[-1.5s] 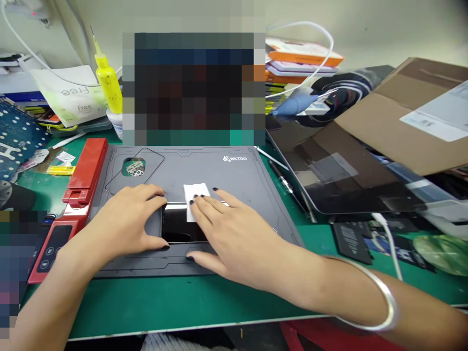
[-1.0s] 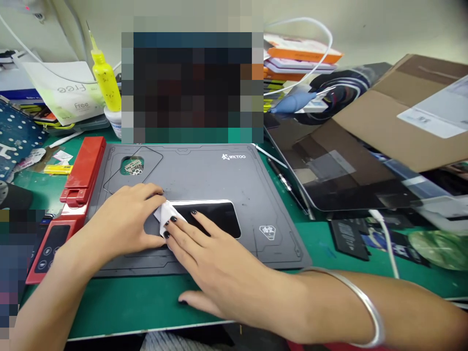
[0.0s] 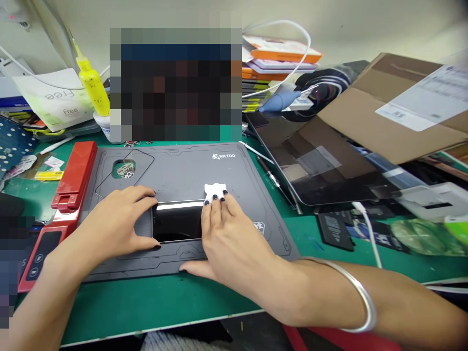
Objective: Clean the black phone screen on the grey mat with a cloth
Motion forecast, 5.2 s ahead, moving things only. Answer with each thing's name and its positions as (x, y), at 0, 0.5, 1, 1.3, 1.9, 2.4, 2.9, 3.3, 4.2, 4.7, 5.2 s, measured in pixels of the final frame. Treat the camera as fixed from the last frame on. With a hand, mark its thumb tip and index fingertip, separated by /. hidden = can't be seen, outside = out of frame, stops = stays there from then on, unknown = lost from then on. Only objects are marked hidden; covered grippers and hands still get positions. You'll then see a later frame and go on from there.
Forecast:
white cleaning cloth: (216, 195) (225, 219) (199, 220) (177, 219) (172, 231) (182, 241) (197, 237) (235, 235) (207, 225) (203, 220) (210, 212)
left hand: (154, 238)/(158, 203) (154, 239)/(157, 204) (155, 238)/(157, 203) (156, 237)/(159, 202) (180, 231)/(179, 193) (201, 253)/(185, 203) (220, 255)/(199, 198) (261, 259)/(228, 194) (171, 250)/(168, 206) (162, 243)/(160, 204) (156, 244)/(158, 206)
right hand: (181, 270)/(205, 210) (186, 303)/(205, 237) (181, 322)/(187, 242) (177, 329)/(173, 242) (203, 157)/(203, 149) (209, 92)/(228, 69) (220, 197)/(210, 185) (279, 183)/(255, 177) (210, 261)/(197, 237) (211, 259)/(194, 227) (209, 258)/(196, 224)

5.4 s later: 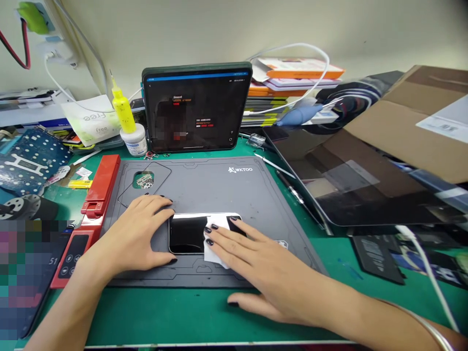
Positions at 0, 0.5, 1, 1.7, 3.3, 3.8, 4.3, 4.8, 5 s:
white cleaning cloth: (217, 239) (230, 225) (229, 225) (232, 224) (231, 221) (228, 227) (229, 224) stops
left hand: (172, 252)/(176, 215) (170, 249)/(176, 215) (163, 239)/(176, 216) (142, 207)/(155, 197) unknown
right hand: (227, 285)/(211, 243) (231, 261)/(218, 231) (232, 260)/(219, 231) (230, 258)/(220, 228) (227, 267)/(216, 234) (228, 269)/(216, 236) (228, 260)/(215, 232) (226, 265)/(212, 231) (224, 261)/(214, 229)

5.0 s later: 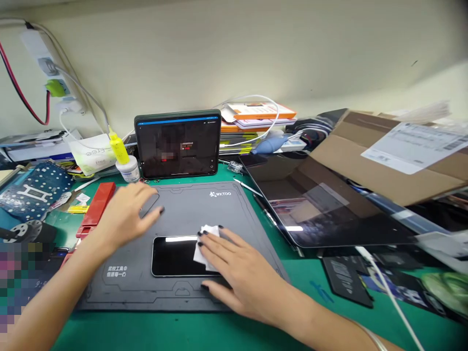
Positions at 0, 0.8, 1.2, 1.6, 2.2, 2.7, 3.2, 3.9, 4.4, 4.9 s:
white cleaning cloth: (208, 246) (210, 260) (211, 261) (210, 261) (206, 261) (207, 256) (207, 256) (204, 255) stops
left hand: (160, 209)/(159, 195) (157, 276)/(164, 240) (157, 275)/(164, 241) (157, 275)/(163, 240) (169, 179)/(153, 156) (164, 174)/(154, 156) (165, 176)/(159, 157) (164, 175)/(159, 156) (198, 189)/(199, 165) (190, 188)/(191, 168)
right hand: (201, 284)/(195, 252) (206, 285)/(200, 266) (210, 283)/(201, 269) (210, 281)/(200, 269) (210, 283)/(196, 269) (216, 280)/(199, 266) (213, 282)/(200, 265) unknown

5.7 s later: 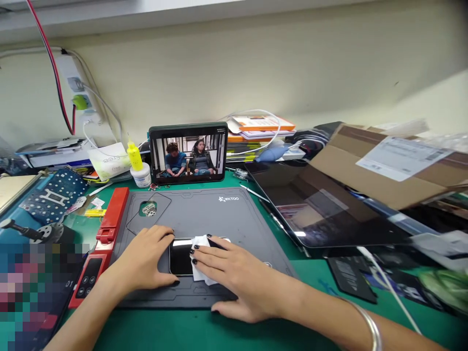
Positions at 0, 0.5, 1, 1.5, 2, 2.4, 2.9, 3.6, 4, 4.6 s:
white cleaning cloth: (203, 257) (182, 252) (183, 255) (178, 256) (184, 255) (202, 241) (208, 247) (199, 262) (214, 250) (224, 252)
left hand: (172, 275)/(176, 240) (173, 276)/(177, 240) (176, 279)/(179, 235) (177, 279)/(178, 232) (177, 281)/(178, 228) (176, 278)/(179, 234) (176, 276)/(179, 242) stops
right hand: (209, 309)/(192, 268) (182, 306)/(171, 259) (192, 318)/(175, 265) (194, 334)/(174, 264) (192, 338)/(177, 262) (197, 346)/(190, 260) (201, 349)/(197, 263) outside/(189, 272) (195, 315)/(202, 250) (198, 312)/(209, 253)

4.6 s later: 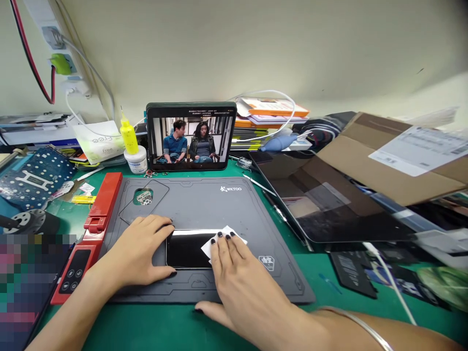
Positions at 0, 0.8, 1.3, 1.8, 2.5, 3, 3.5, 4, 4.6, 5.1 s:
white cleaning cloth: (223, 245) (224, 239) (226, 240) (227, 241) (226, 249) (223, 239) (225, 239) (231, 249) (220, 252) (181, 236)
right hand: (193, 305)/(206, 245) (194, 295)/(211, 238) (194, 293)/(212, 238) (194, 300)/(212, 241) (194, 323)/(209, 247) (196, 309)/(211, 241) (196, 320)/(212, 243) (199, 331)/(213, 247) outside/(202, 258) (192, 329)/(172, 251)

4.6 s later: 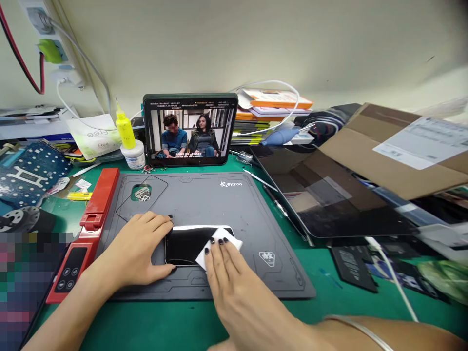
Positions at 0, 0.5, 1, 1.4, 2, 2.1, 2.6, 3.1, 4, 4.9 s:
white cleaning cloth: (219, 248) (179, 233) (176, 236) (178, 245) (217, 252) (218, 245) (232, 252) (230, 266) (261, 222) (270, 234)
clear glass screen protector with black border: (143, 198) (143, 198) (143, 198) (143, 198) (143, 198) (143, 198) (143, 198) (143, 198) (143, 197) (219, 232)
left hand: (169, 262)/(175, 232) (170, 264)/(174, 231) (171, 268)/(174, 228) (171, 265)/(173, 230) (171, 265)/(174, 229) (171, 264)/(174, 229) (170, 263)/(173, 229) (168, 240)/(163, 211) (143, 209)/(132, 194) (195, 250)/(204, 216)
right hand: outside/(200, 255) (191, 327)/(170, 249) (190, 337)/(167, 250) (191, 346)/(170, 254) (193, 338)/(201, 251) (194, 333)/(205, 251) (197, 327)/(212, 255) (226, 299)/(217, 268) (246, 218)/(242, 215) (238, 248)/(232, 215)

